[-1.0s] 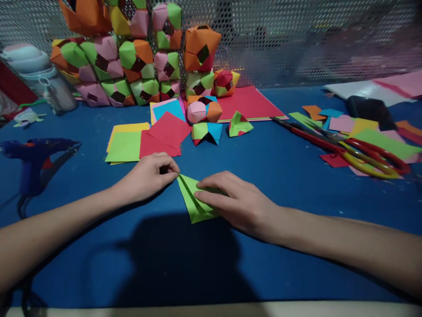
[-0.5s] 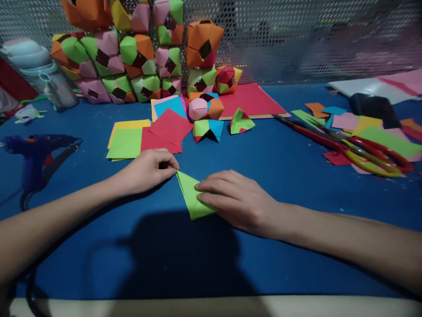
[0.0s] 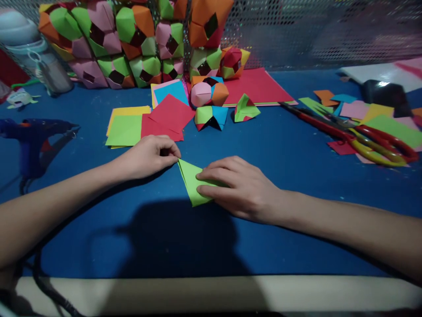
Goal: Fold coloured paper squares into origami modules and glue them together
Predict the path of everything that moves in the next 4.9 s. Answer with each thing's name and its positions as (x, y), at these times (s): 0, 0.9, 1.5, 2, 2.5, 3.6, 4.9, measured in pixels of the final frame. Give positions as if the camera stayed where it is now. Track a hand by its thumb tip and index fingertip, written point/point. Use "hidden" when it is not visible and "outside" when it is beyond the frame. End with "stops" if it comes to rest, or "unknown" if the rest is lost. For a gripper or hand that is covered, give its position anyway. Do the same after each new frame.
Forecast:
green origami paper square: (195, 183) (194, 183) (193, 181) (191, 181) (195, 176) (213, 184) (204, 185)
left hand: (177, 158)/(179, 161) (177, 159)/(179, 161) (177, 159)/(179, 161) (176, 152)/(179, 154) (185, 197)/(183, 203) (205, 198)/(204, 202) (194, 193)/(183, 177)
right hand: (212, 193)/(201, 193) (208, 204)/(199, 198) (211, 205)/(196, 202) (210, 206)/(195, 202) (211, 203)/(199, 201) (246, 199)/(246, 206) (257, 202)/(238, 198)

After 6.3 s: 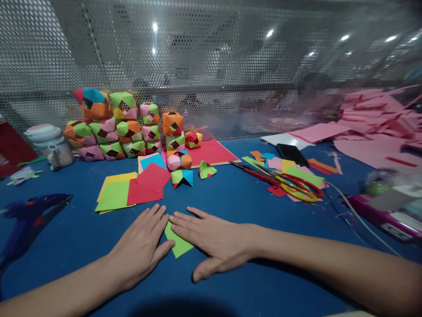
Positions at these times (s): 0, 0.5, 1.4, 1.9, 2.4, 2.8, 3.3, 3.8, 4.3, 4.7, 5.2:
green origami paper square: (178, 241) (177, 240) (182, 228) (181, 223) (181, 225) (179, 227) (182, 232) (183, 235) (188, 250) (186, 254) (185, 255)
left hand: (173, 244)/(171, 217) (175, 246)/(170, 216) (166, 213)/(168, 218) (170, 218)/(165, 217) (175, 226)/(176, 206) (174, 224)/(175, 205) (176, 226)/(179, 207) (177, 226)/(181, 216) (183, 236)/(188, 235) (186, 236)/(182, 242) (184, 234)/(181, 238)
right hand: (197, 288)/(168, 226) (189, 281)/(168, 225) (189, 224)/(194, 228) (193, 214)/(194, 197) (189, 222)/(191, 199) (189, 227)/(188, 209) (191, 219)/(188, 209) (190, 220)/(188, 210) (186, 229)/(192, 230) (188, 237)/(186, 236) (190, 234)/(187, 235)

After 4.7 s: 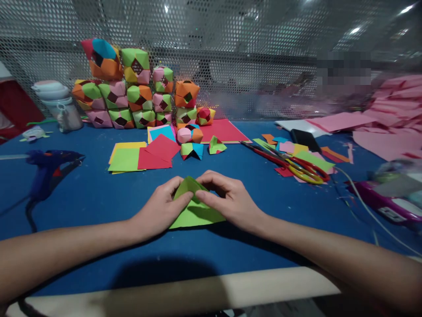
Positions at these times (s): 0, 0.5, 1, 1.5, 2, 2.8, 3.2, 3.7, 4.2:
left hand: (194, 193)/(190, 198) (193, 190)/(189, 195) (188, 194)/(193, 195) (185, 199)/(195, 195) (192, 194)/(193, 194) (193, 190)/(201, 190) (189, 192)/(200, 188) (192, 188)/(198, 190) (195, 191)/(200, 187)
right hand: (198, 191)/(195, 192) (198, 191)/(195, 193) (206, 192)/(198, 196) (209, 197)/(198, 201) (201, 196)/(199, 195) (201, 189)/(201, 193) (201, 190)/(201, 194) (198, 192)/(196, 185) (201, 188)/(198, 191)

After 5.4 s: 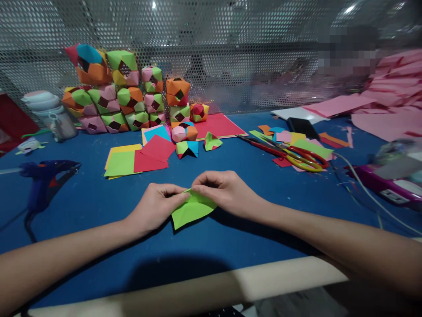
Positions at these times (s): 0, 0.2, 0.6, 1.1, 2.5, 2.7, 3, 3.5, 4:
green origami paper square: (193, 209) (191, 212) (194, 200) (193, 212) (186, 202) (188, 199) (193, 203) (193, 204) (196, 207)
left hand: (190, 195)/(193, 201) (190, 196)/(195, 201) (184, 187)/(196, 183) (190, 195)/(194, 200) (183, 193)/(181, 194) (184, 189)/(178, 191) (188, 192)/(183, 193) (186, 193)/(183, 193) (189, 198)/(187, 193)
right hand: (195, 188)/(194, 194) (193, 195)/(193, 196) (199, 184)/(198, 188) (197, 191)/(196, 196) (191, 199)/(190, 180) (196, 188)/(196, 178) (202, 188)/(202, 192) (200, 192)/(198, 195) (196, 189)/(194, 193)

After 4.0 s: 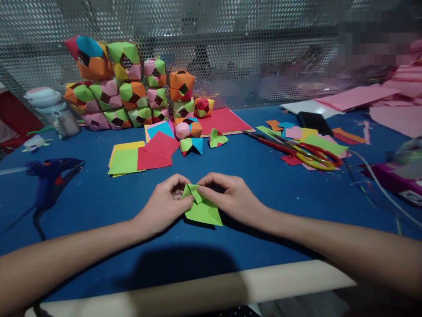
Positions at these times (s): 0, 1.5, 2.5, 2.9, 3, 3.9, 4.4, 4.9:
green origami paper square: (200, 206) (202, 201) (194, 191) (193, 194) (193, 195) (191, 187) (195, 191) (193, 195)
left hand: (193, 197)/(191, 191) (193, 192)/(193, 198) (196, 188)/(189, 187) (196, 188)/(188, 190) (196, 188)/(188, 191) (194, 186)/(192, 183) (195, 189)/(193, 188) (194, 191)/(185, 197)
right hand: (200, 188)/(198, 192) (206, 192)/(201, 195) (202, 186)/(202, 179) (205, 187)/(206, 188) (207, 189)/(206, 193) (202, 180)/(200, 169) (211, 166)/(205, 179) (195, 183)/(197, 189)

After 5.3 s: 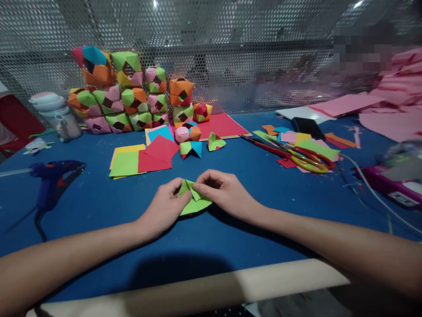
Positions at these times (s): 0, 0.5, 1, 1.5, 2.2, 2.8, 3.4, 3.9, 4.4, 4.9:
green origami paper square: (194, 197) (196, 198) (195, 201) (194, 206) (191, 198) (193, 190) (192, 188) (193, 192) stops
left hand: (195, 191)/(186, 198) (200, 195)/(190, 198) (197, 192)/(194, 197) (191, 199)/(193, 200) (188, 190)/(185, 193) (192, 187)/(197, 180) (187, 178)/(196, 185) (189, 179)/(193, 192) stops
right hand: (195, 186)/(198, 190) (196, 185)/(201, 191) (196, 189)/(200, 194) (198, 194)/(194, 197) (199, 189)/(196, 194) (202, 183)/(196, 186) (202, 176)/(200, 188) (198, 181)/(192, 183) stops

